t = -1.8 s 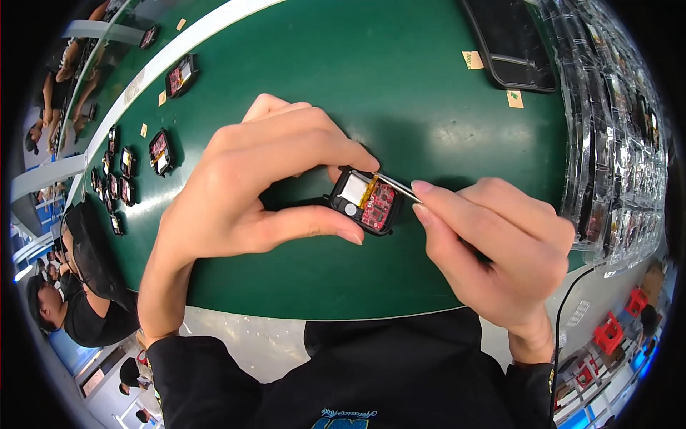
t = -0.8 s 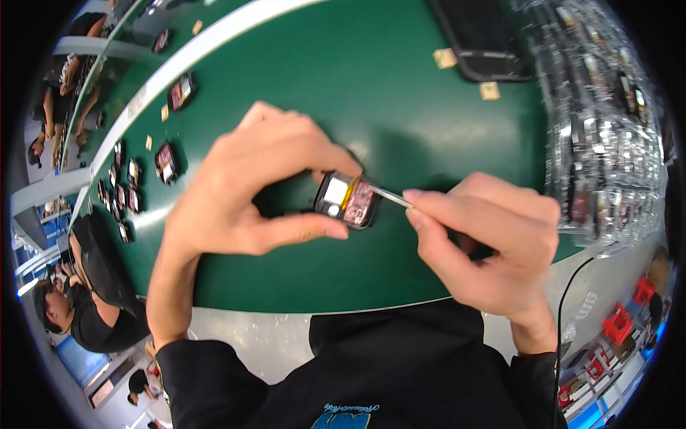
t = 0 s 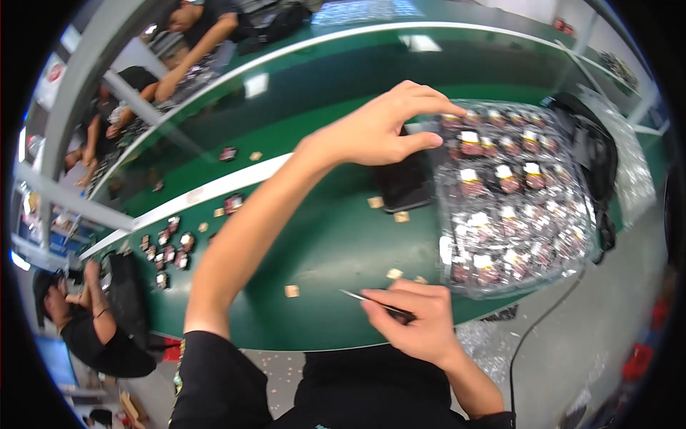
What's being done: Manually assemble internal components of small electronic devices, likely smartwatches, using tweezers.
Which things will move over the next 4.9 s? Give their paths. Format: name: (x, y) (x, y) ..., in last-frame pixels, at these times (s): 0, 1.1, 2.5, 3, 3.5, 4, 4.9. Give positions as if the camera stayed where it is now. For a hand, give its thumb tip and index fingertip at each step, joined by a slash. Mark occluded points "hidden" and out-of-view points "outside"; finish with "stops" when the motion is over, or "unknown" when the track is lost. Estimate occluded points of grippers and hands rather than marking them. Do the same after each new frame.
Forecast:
metal tweezers: (375, 304) (369, 295) (349, 275) (349, 281) stops
open black smartwatch case with red board: (228, 153) (322, 252) (328, 279) (324, 282) stops
left hand: (433, 143)/(455, 115) (318, 275)/(323, 233) (320, 309)/(328, 264) (318, 312)/(327, 267) stops
right hand: (369, 305)/(366, 292) (372, 300)/(369, 286) (369, 285)/(357, 271) (369, 287)/(357, 277) stops

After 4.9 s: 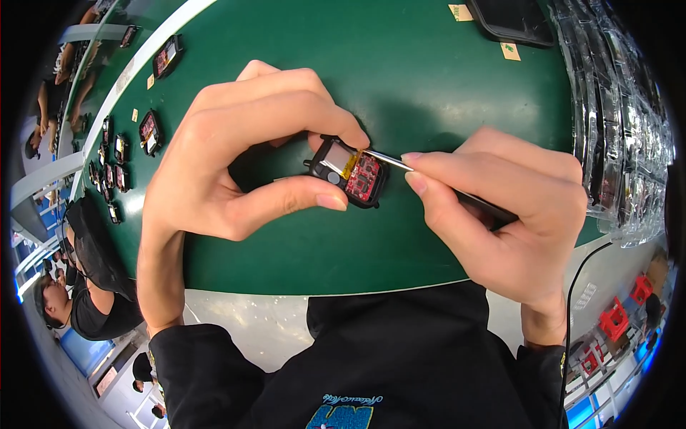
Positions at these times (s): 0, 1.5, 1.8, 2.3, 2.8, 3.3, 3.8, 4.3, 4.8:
metal tweezers: (397, 162) (454, 210) (449, 213) (473, 200) (452, 182) (422, 163) (417, 159) (411, 161) (412, 170)
open black smartwatch case with red board: (128, 35) (128, 35) (161, 32) (339, 67) (373, 156) (372, 172) (373, 169) (367, 173) (365, 181)
right hand: (435, 177)/(416, 163) (443, 216)/(442, 190) (437, 217)/(437, 193) (465, 200)/(467, 177) (454, 189)/(453, 165) (446, 179)/(432, 157) (454, 180)/(440, 150) (448, 180)/(434, 155) (447, 184)/(431, 162)

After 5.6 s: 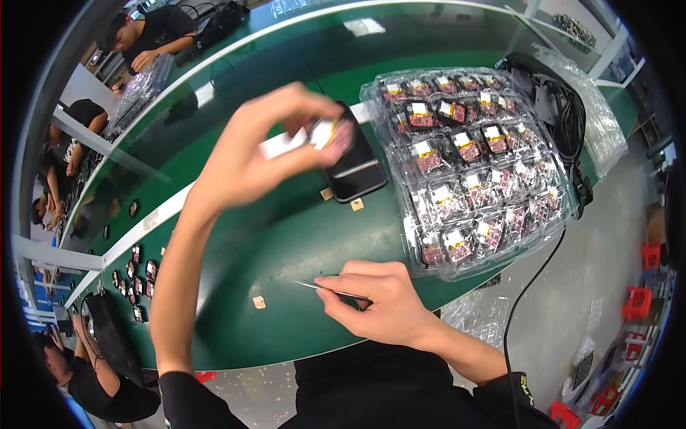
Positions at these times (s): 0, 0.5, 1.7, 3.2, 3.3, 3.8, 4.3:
metal tweezers: (330, 291) (344, 284) (333, 274) (310, 284) (309, 282) (310, 284) (311, 288)
open black smartwatch case with red board: (330, 135) (474, 82) hidden hidden hidden hidden hidden
open black smartwatch case with red board: (134, 208) (134, 208) (134, 208) (319, 297) (319, 300) (319, 301) (314, 306)
left hand: (326, 160)/(332, 117) (331, 100)/(340, 74) (277, 290)/(255, 238) (294, 324)/(286, 272) (294, 326)/(287, 274) (291, 331)/(285, 277) (287, 333)/(285, 278)
right hand: (325, 295)/(317, 283) (336, 285)/(330, 273) (336, 278)/(328, 266) (335, 289)/(317, 277) (334, 290)/(315, 278) (336, 290)/(317, 280) (334, 291)/(319, 283)

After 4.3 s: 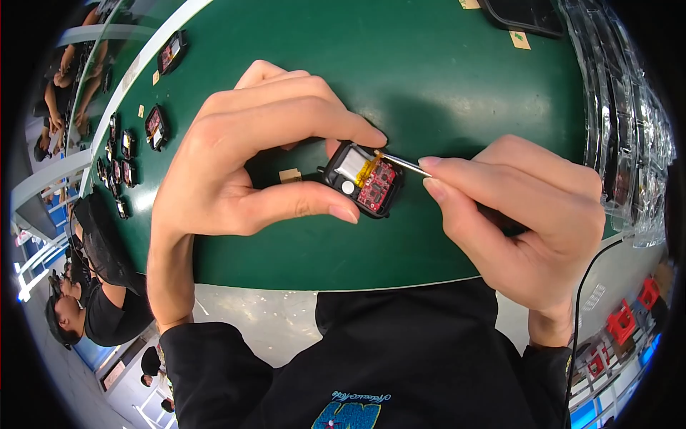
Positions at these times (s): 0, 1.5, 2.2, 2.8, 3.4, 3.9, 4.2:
metal tweezers: (412, 166) (415, 172) (424, 178) (417, 182) (406, 185) (404, 201) (409, 198)
open black smartwatch case with red board: (363, 179) (365, 184) (375, 189) (377, 195) (362, 197) (359, 210) (363, 214)
left hand: (348, 248)/(359, 136) (351, 256)/(352, 145) (355, 259)/(360, 147) (355, 254)/(362, 164) (349, 257)/(354, 161) (342, 246)/(343, 168) (352, 254)/(347, 164)
right hand: (453, 181)/(436, 161) (454, 188)/(432, 167) (457, 194)/(438, 172) (454, 203)/(436, 171) (447, 198)/(430, 176) (444, 223)/(428, 190) (448, 218)/(433, 183)

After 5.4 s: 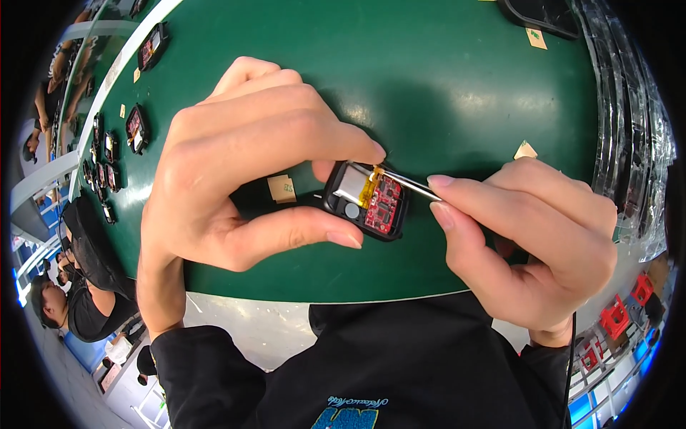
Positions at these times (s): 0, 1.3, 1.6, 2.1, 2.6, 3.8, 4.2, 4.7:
metal tweezers: (416, 187) (411, 187) (412, 178) (426, 172) (468, 214) (489, 205) (479, 201) (419, 162)
open black smartwatch case with red board: (367, 199) (360, 199) (367, 187) (366, 183) (439, 36) hidden hidden hidden
open black smartwatch case with red board: hidden hidden hidden hidden hidden outside (323, 123) (338, 168)
left hand: (350, 266)/(343, 153) (347, 252)/(348, 157) (345, 247)/(356, 147) (345, 230)/(357, 142) (416, 121)/outside (327, 3)/outside (318, 177)/(329, 77) (335, 220)/(350, 119)
right hand: (459, 204)/(447, 180) (455, 200)/(442, 185) (451, 195)/(440, 175) (463, 198)/(456, 172) (462, 226)/(477, 201) (477, 206)/(485, 181) (479, 206)/(484, 179) (445, 175)/(437, 154)

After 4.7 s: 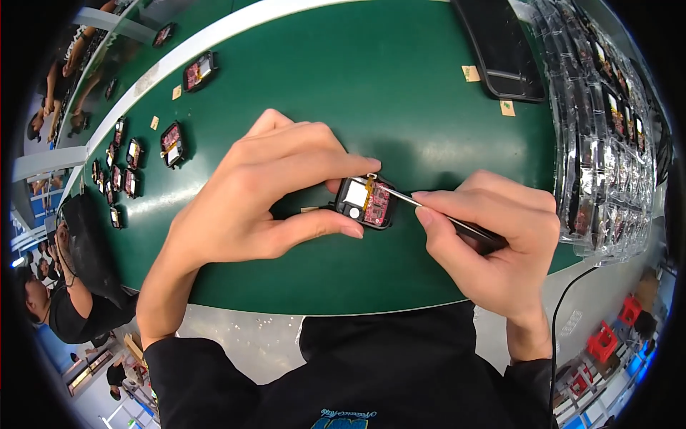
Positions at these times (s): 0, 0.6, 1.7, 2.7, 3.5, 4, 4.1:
metal tweezers: (414, 203) (399, 190) (392, 203) (378, 194) (430, 229) (449, 241) (450, 238)
open black smartwatch case with red board: (366, 202) (365, 196) (356, 210) (348, 200) (641, 93) (627, 75) (627, 75)
left hand: (347, 245)/(365, 168) (347, 256)/(353, 165) (338, 266)/(347, 183) (329, 243)/(346, 168) unknown
right hand: (432, 212)/(427, 197) (430, 212)/(422, 183) (427, 216)/(411, 196) (406, 220)/(397, 211) (428, 240)/(430, 214) (440, 238)/(441, 217) (442, 240)/(446, 216)

